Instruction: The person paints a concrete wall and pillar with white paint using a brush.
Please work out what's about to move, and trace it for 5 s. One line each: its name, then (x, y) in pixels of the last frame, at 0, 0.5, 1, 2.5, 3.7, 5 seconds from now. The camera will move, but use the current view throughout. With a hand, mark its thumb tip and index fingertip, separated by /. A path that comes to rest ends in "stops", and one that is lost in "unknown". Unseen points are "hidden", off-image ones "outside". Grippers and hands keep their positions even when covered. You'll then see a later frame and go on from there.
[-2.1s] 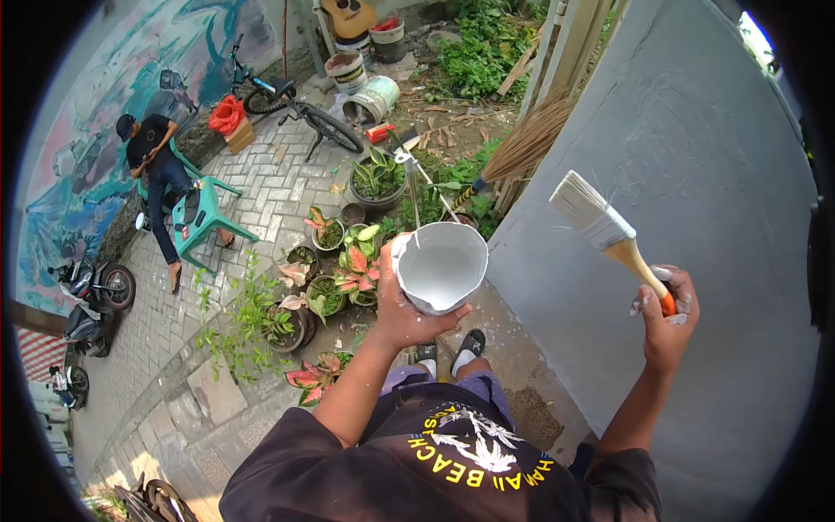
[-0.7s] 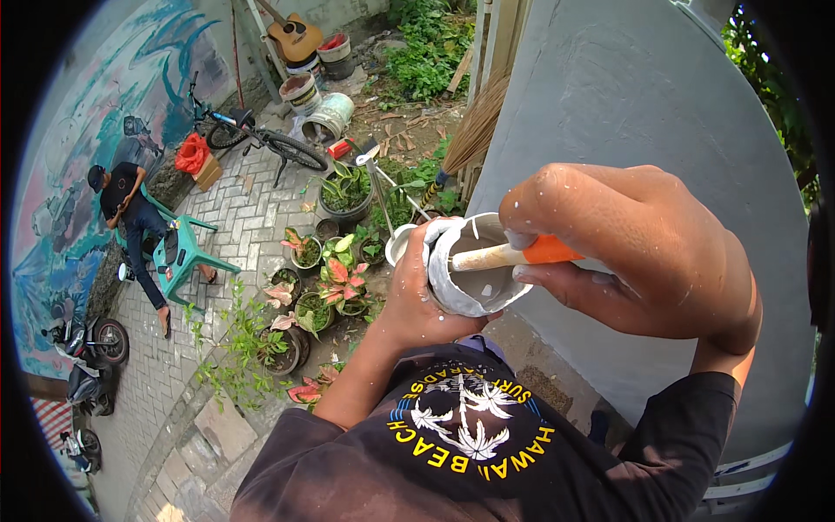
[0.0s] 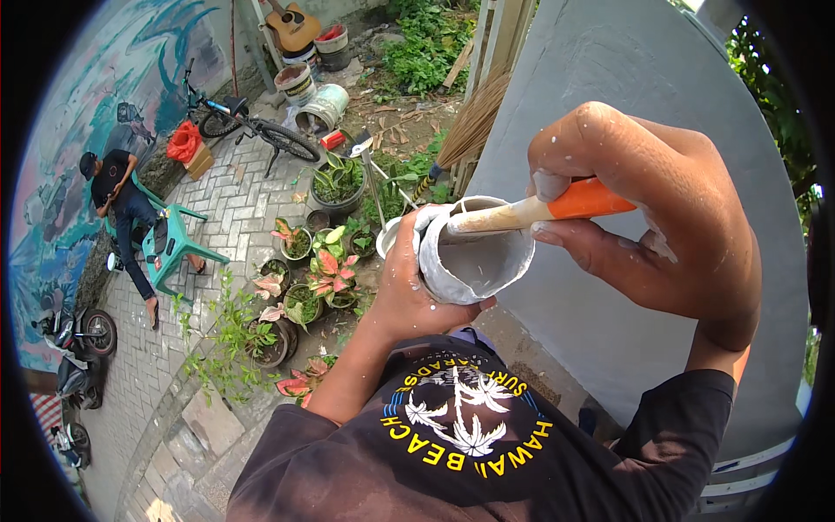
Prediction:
paint-coated plastic cup: (472, 252) (471, 228) (461, 226) (363, 298) (358, 316) (364, 311)
wooden paintbrush with orange handle tip: (502, 217) (513, 188) (594, 129) (466, 239) (484, 244) (478, 253)
left hand: (486, 301)/(447, 210) (490, 279)/(456, 195) (480, 273)/(446, 201) (384, 306)/(353, 296) (383, 324)/(348, 311) (392, 316)/(352, 311)
right hand: (562, 241)/(557, 183) (566, 225)/(576, 180) (671, 132)/(686, 108) (465, 237)/(459, 244) (486, 242)/(481, 244) (481, 251)/(473, 259)

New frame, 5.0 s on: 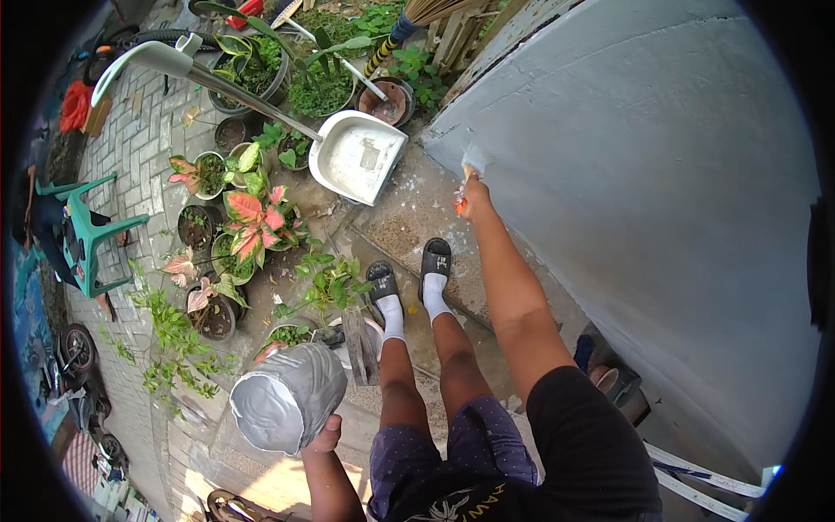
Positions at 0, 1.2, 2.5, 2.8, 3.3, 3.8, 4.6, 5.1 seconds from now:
paint-coated plastic cup: (288, 395) (280, 399) (267, 392) (269, 387) (267, 381) (263, 386) (243, 382) (269, 394)
wooden paintbrush with orange handle tip: (468, 174) (495, 199) (498, 191) (479, 187) (492, 181) (476, 177) (507, 214) (540, 214)
left hand: (338, 417)/(271, 376) (326, 419)/(272, 376) (310, 409)/(259, 377) (313, 404)/(259, 375) (311, 400)/(269, 367) (305, 403)/(259, 373) (285, 395)/(234, 369) (325, 411)/(261, 372)
right hand: (474, 171)/(461, 183) (497, 190)/(487, 202) (504, 190)/(489, 199) (485, 182)/(474, 193) (493, 181)/(480, 190) (479, 172)/(471, 176) (512, 210)/(498, 219) (545, 209)/(535, 212)

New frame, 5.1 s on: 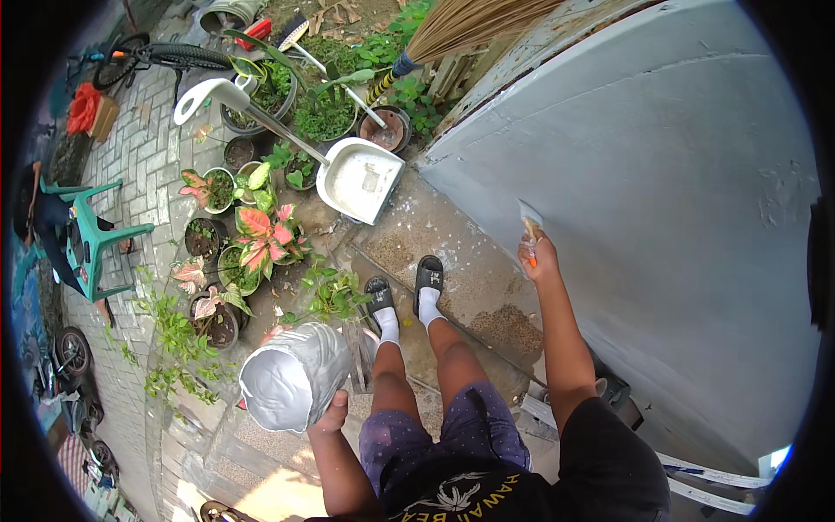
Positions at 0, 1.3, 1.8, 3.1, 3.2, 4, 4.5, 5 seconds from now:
paint-coated plastic cup: (295, 377) outside outside outside outside outside stops
wooden paintbrush with orange handle tip: (531, 230) outside outside outside outside outside outside outside
left hand: (345, 391)/(288, 359) outside outside outside outside outside outside outside
right hand: (535, 225)/(526, 228) outside outside outside outside outside outside outside

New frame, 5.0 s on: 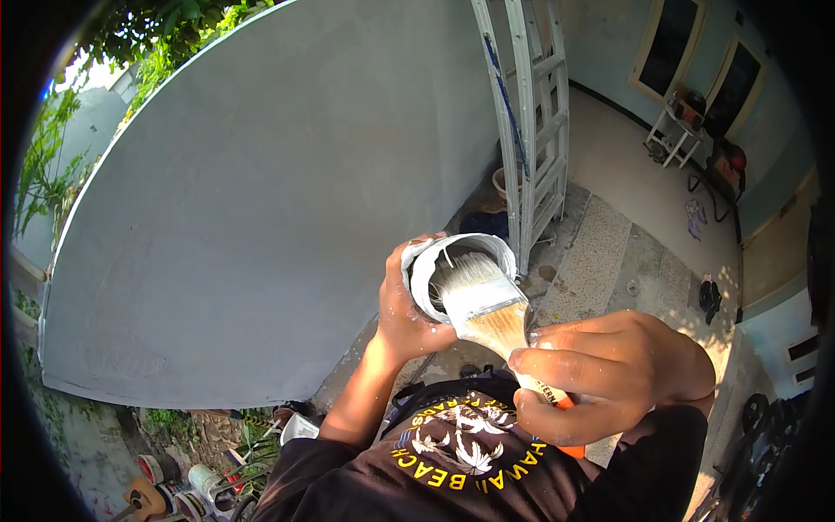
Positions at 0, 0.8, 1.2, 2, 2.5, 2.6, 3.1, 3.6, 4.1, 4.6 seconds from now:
paint-coated plastic cup: (457, 278) (488, 260) (497, 256) (492, 250) (466, 241) (454, 246) (384, 328) (283, 391) (222, 392) (204, 427)
wooden paintbrush with orange handle tip: (500, 329) (547, 270) (540, 247) (528, 240) (525, 243) (512, 242) (407, 319) (245, 393) (197, 354) (281, 347)
left hand: (479, 317)/(426, 240) (514, 301)/(453, 231) (523, 292)/(466, 223) (516, 287)/(457, 215) (497, 279)/(428, 213) (483, 280)/(418, 222) (413, 350)/(353, 317) (312, 410)/(256, 379) (245, 407)/(206, 384) (221, 424)/(197, 428)
right hand: (540, 394)/(535, 396) (594, 306)/(601, 301) (587, 284)/(593, 279) (576, 280)/(582, 276) (576, 286)/(575, 286) (566, 285)/(563, 280) (462, 320)/(442, 325) (282, 399)/(253, 405) (197, 342)/(191, 323) (294, 346)/(294, 342)

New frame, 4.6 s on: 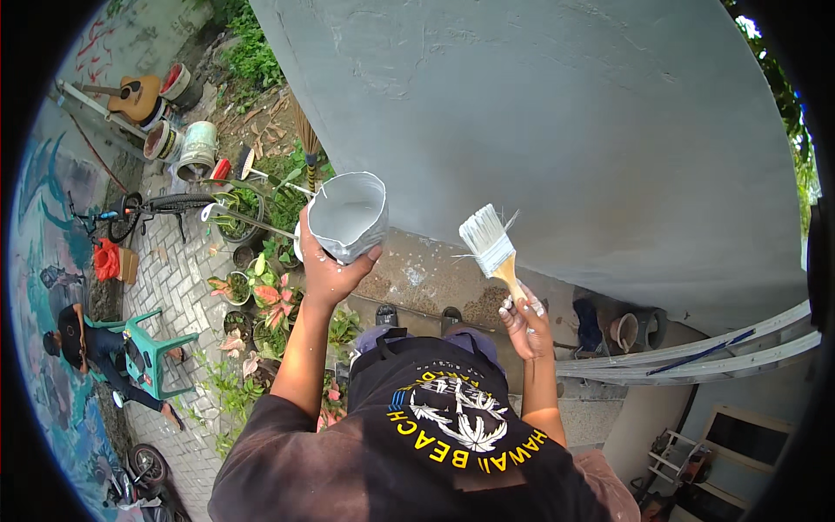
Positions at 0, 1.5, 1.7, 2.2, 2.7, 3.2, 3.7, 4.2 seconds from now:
paint-coated plastic cup: (347, 218) (337, 357) (329, 358) (337, 356) (342, 368) (346, 372) (339, 358) (341, 366)
wooden paintbrush with orange handle tip: (504, 269) (417, 225) (415, 220) (418, 231) (437, 192) (413, 228) (466, 182) (408, 213)
left hand: (378, 251)/(333, 203) (357, 359)/(335, 354) (353, 358)/(331, 353) (361, 356)/(338, 348) (363, 371)/(335, 364) (364, 370)/(342, 366) (364, 357)/(349, 352) (360, 365)/(342, 359)
right hand: (523, 299)/(514, 280) (417, 225)/(414, 234) (417, 222)/(412, 231) (419, 227)/(416, 235) (435, 199)/(430, 205) (415, 228)/(413, 236) (465, 192)/(458, 197) (406, 218)/(403, 225)

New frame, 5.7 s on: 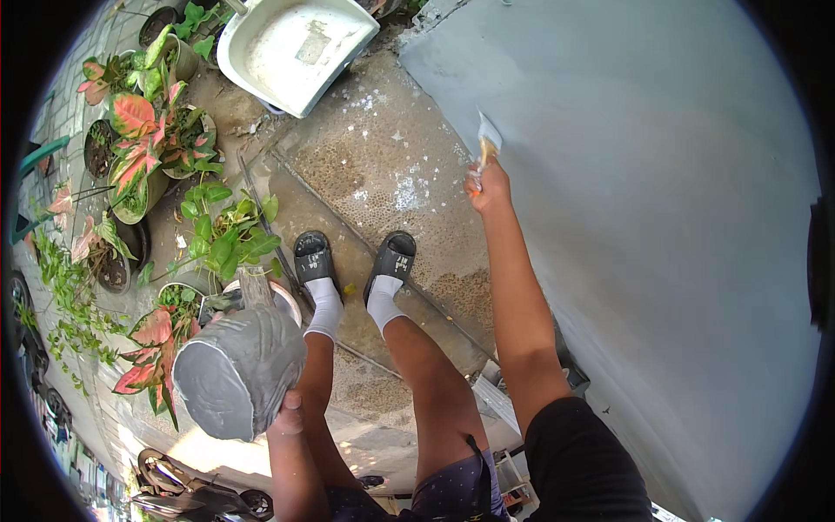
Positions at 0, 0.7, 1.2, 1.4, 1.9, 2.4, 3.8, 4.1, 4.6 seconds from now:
paint-coated plastic cup: (237, 372) (238, 407) (230, 400) (246, 400) (209, 398) (170, 420) (191, 363) (197, 366) (177, 391)
wooden paintbrush with orange handle tip: (487, 149) (501, 154) (484, 148) (655, 181) (448, 90) (797, 258) (740, 176) (498, 78) (519, 90)
left hand: (287, 394)/(228, 348) (296, 418)/(232, 372) (257, 491)/(216, 459) (264, 493)/(225, 456) (247, 417)/(204, 373) (231, 450)/(172, 386) (236, 382)/(186, 349) (237, 373)/(190, 343) (230, 417)/(173, 361)
right hand: (493, 153)/(478, 160) (503, 156)/(487, 161) (493, 150)/(482, 158) (630, 184)/(602, 188) (451, 90)/(441, 96) (779, 261)/(760, 247) (727, 172)/(686, 145) (496, 80)/(473, 87) (531, 96)/(514, 100)

